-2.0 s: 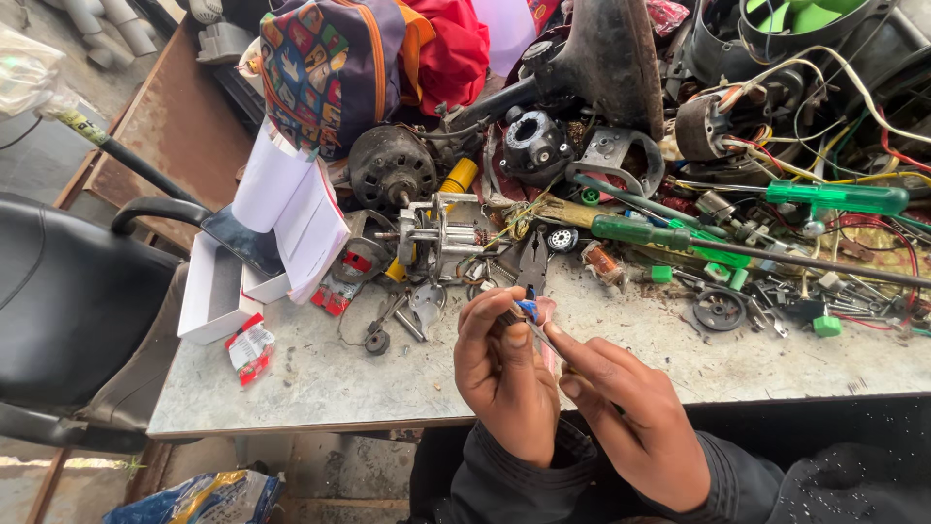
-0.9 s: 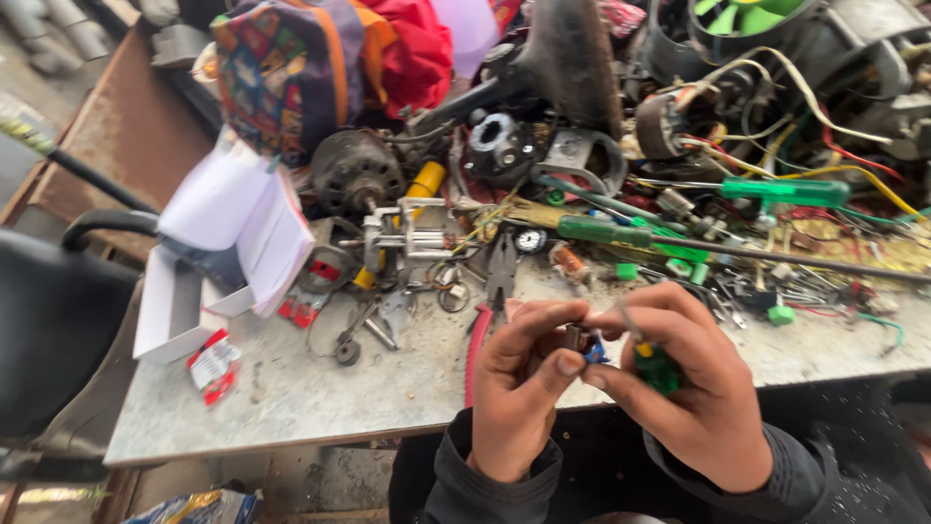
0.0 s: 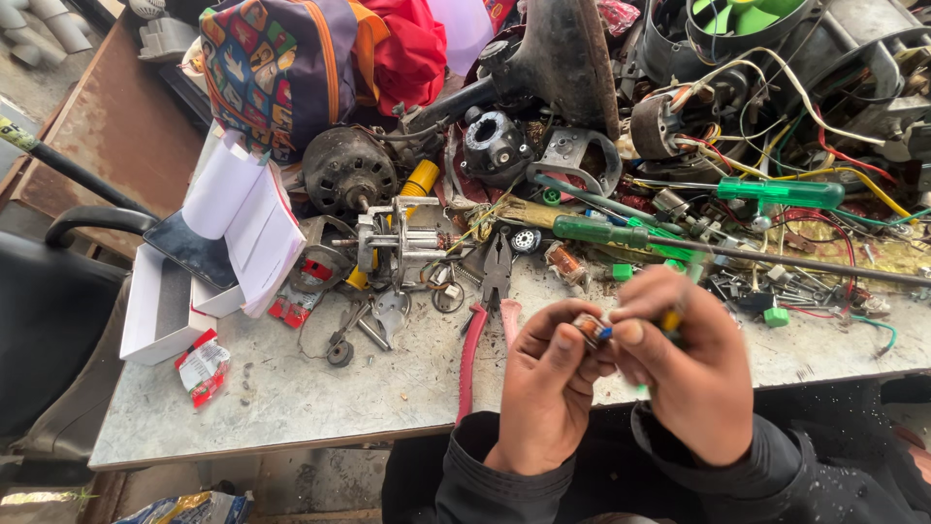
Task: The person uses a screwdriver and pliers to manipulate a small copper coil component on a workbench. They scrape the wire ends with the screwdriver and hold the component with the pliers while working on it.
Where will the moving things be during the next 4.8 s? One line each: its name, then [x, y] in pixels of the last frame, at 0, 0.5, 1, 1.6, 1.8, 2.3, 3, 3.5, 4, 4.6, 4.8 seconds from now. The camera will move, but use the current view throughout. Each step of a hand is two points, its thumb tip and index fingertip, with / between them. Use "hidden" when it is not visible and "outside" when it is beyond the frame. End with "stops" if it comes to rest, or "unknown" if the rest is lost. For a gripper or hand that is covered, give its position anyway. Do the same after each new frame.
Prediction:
small copper coil component: [588, 329] [638, 353] [567, 316] [547, 316] [595, 337] [613, 343] [535, 291] [516, 305] [532, 311] [534, 311] [534, 321]
small green and yellow screwdriver: [671, 320] [722, 317] [658, 320] [642, 352] [683, 370] [735, 358] [625, 348] [620, 361] [585, 365] [577, 362] [598, 380]
small blue plastic piece: [604, 332] [650, 335] hidden hidden hidden hidden hidden hidden hidden hidden hidden
left hand: [565, 329]/[589, 311] [617, 353]/[639, 331] [545, 319]/[560, 285] [531, 330]/[535, 291] [587, 353]/[598, 316] [604, 350]/[602, 321] [520, 311]/[516, 271] [494, 321]/[491, 279] [519, 325]/[522, 283] [524, 328]/[525, 289] [529, 332]/[546, 299]
right hand: [631, 326]/[625, 323] [652, 310]/[666, 305] [627, 324]/[623, 250] [606, 359]/[587, 313] [631, 358]/[631, 324] [688, 354]/[695, 336] [615, 383]/[601, 302] [626, 387]/[611, 333] [594, 388]/[580, 344] [592, 392]/[576, 350] [598, 396]/[587, 347]

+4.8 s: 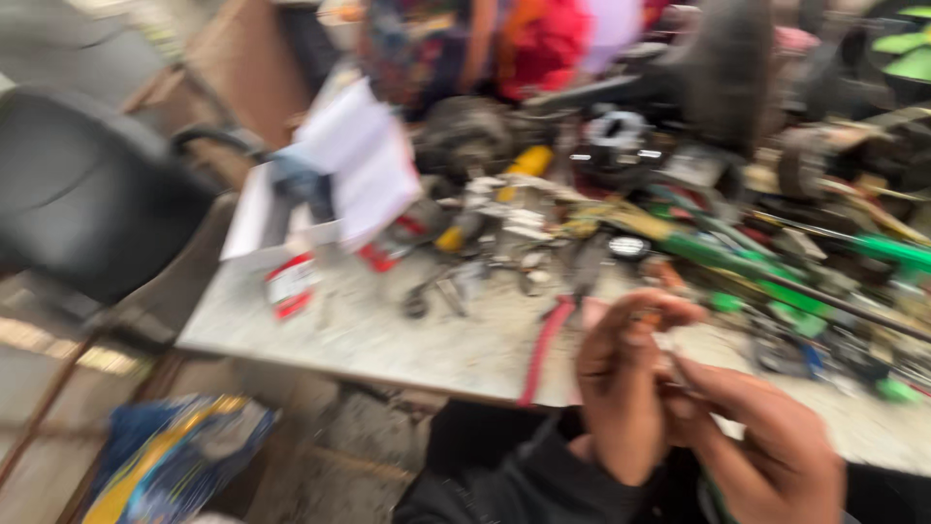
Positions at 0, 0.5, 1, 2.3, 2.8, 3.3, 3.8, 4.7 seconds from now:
small copper coil component: [646, 319] [638, 312] [588, 313] [648, 317] [654, 314] [662, 319] [638, 312] [662, 319]
small green and yellow screwdriver: [689, 396] [691, 388] [692, 380] [675, 370] [678, 401] [695, 425] [668, 379] [674, 400]
left hand: [639, 328]/[662, 300] [630, 322]/[654, 301] [577, 322]/[577, 292] [638, 327]/[660, 295] [641, 323]/[662, 294] [651, 332]/[668, 301] [623, 323]/[635, 286] [649, 328]/[665, 302]
right hand: [683, 412]/[686, 361] [663, 402]/[667, 358] [682, 397]/[684, 365] [676, 400]/[677, 351] [670, 397]/[680, 352] [696, 387]/[710, 344] [666, 400]/[667, 352] [670, 397]/[678, 356]

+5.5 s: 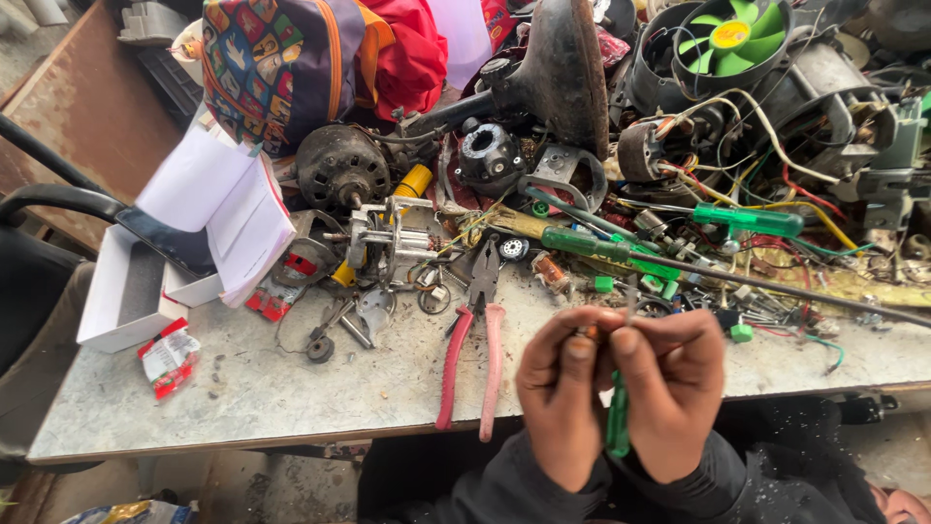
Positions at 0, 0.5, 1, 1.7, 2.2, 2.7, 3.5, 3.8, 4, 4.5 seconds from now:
small copper coil component: [588, 332] [525, 309] [520, 318] [543, 325] [540, 319] [546, 326] [560, 356] [557, 345] [559, 343] [545, 330]
small green and yellow screwdriver: [621, 381] [568, 370] [563, 370] [591, 410] [607, 386] [582, 383] [604, 410] [590, 423] [588, 418] [607, 403]
left hand: [583, 337]/[593, 312] [510, 325]/[511, 284] [522, 337]/[509, 295] [547, 340]/[541, 308] [533, 343]/[530, 289] [543, 350]/[531, 312] [571, 372]/[558, 330] [564, 366]/[549, 324] [569, 361]/[555, 323] [520, 340]/[518, 294]
right hand: [629, 347]/[641, 339] [571, 385]/[570, 362] [567, 386]/[569, 364] [585, 382]/[589, 375] [598, 360]/[583, 353] [581, 398]/[574, 352] [612, 414]/[584, 380] [592, 406]/[579, 370] [592, 404]/[586, 371] [602, 394]/[583, 356]

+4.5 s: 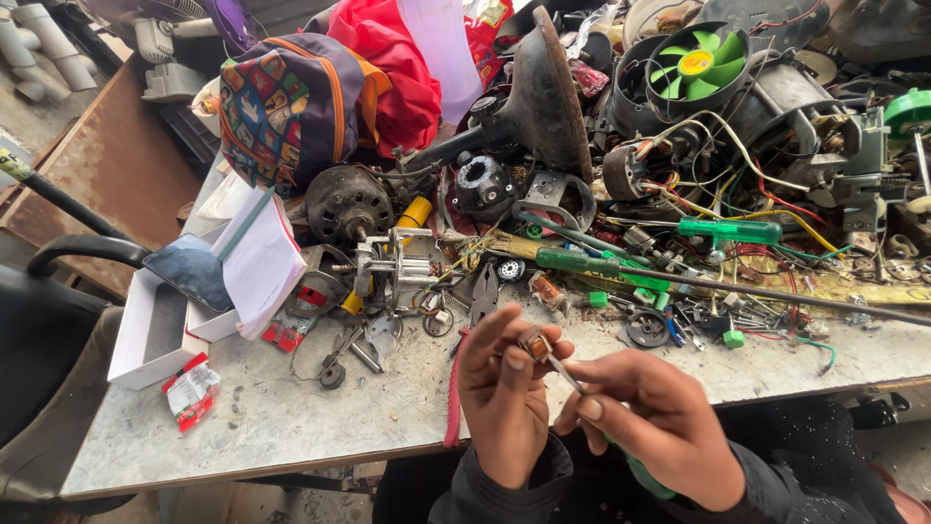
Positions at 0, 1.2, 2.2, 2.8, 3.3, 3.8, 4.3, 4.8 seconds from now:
small copper coil component: [537, 346] [550, 316] [577, 390] [551, 421] [543, 426] [533, 427] [521, 430] [542, 430]
small green and yellow screwdriver: [602, 416] hidden [588, 383] stops
long screwdriver with dark green handle: [706, 284] [706, 284] [714, 289] [693, 311] [684, 471] [670, 468] [677, 440] [696, 440]
left hand: [513, 357]/[510, 314] [550, 338]/[536, 312] [561, 367]/[564, 346] [561, 379]/[548, 364] [557, 376]/[526, 330] [566, 378]/[531, 332] [560, 378]/[541, 343] [290, 357]/[277, 351]
right hand: [596, 406]/[576, 371] [591, 362]/[563, 325] [716, 298]/[715, 270] [758, 384]/[754, 342] outside/[728, 461] outside/[724, 459] [776, 507]/[729, 441] [783, 512]/[743, 443]

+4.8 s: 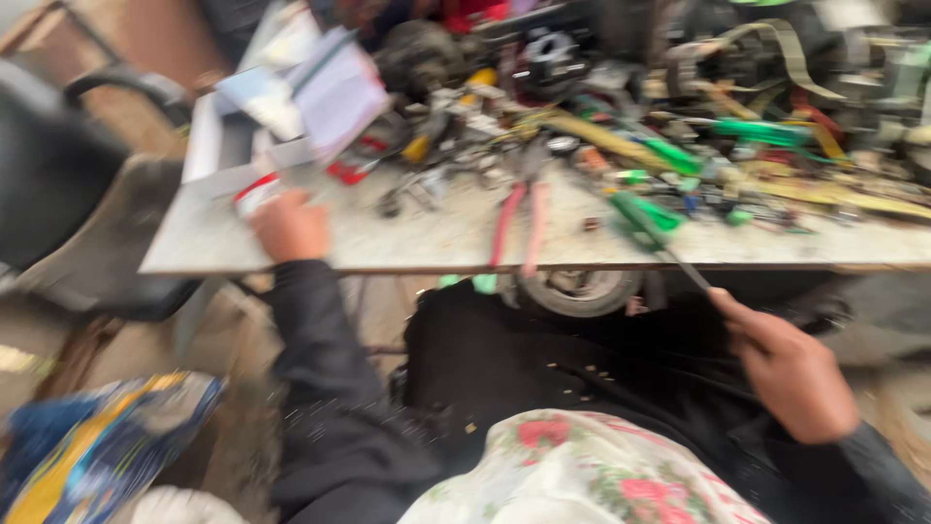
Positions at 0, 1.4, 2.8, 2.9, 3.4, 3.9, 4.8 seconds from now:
small copper coil component: [591, 224] [591, 224] [591, 224] [591, 224] [591, 224] [594, 227] [570, 209]
long screwdriver with dark green handle: [688, 271] [679, 275] [668, 275] [664, 260] [679, 210] [674, 220] [674, 220]
pliers with red and pink handles: [528, 180] [528, 180] [528, 180] [528, 180] [519, 190] [518, 201] [518, 251]
left hand: [318, 206]/[305, 199] [277, 206]/[278, 205] [567, 333]/[543, 264] [552, 292]/[520, 233] [534, 271]/[507, 240] [501, 271]/[484, 256] [466, 316]/[460, 300]
right hand: [736, 336]/[716, 287] [738, 337]/[715, 298] [720, 337]/[699, 285] [716, 325]/[698, 275] [684, 224]/[670, 196] [586, 240]/[583, 210] [581, 224]/[575, 202]

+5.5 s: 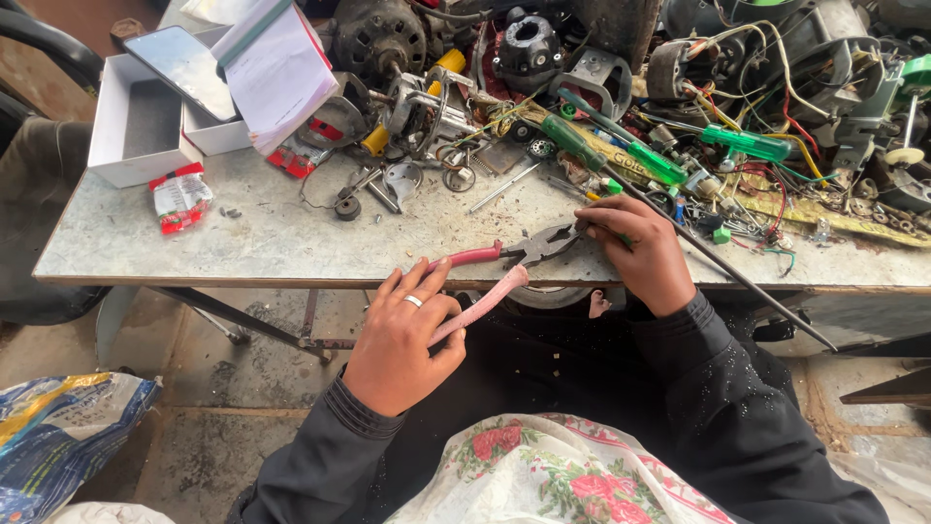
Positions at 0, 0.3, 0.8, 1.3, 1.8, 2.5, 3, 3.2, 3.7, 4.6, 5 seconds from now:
long screwdriver with dark green handle: [678, 229] [678, 229] [678, 229] [678, 229] [678, 229] [678, 229] [677, 222] [680, 216] [720, 278] [741, 291] [746, 260]
left hand: [458, 330]/[452, 311] [463, 330]/[452, 318] [467, 330]/[456, 317] [486, 324]/[472, 301] [481, 321]/[470, 304] [484, 318]/[469, 266] [481, 317]/[469, 257] stops
right hand: [594, 233]/[581, 211] [591, 234]/[580, 213] [594, 233]/[578, 214] [593, 234]/[579, 215] [594, 235]/[581, 215] [596, 238]/[583, 214] [753, 296]/[759, 265] [766, 285]/[768, 264] [792, 419]/[799, 367] [806, 423]/[812, 373] [813, 416]/[823, 362]

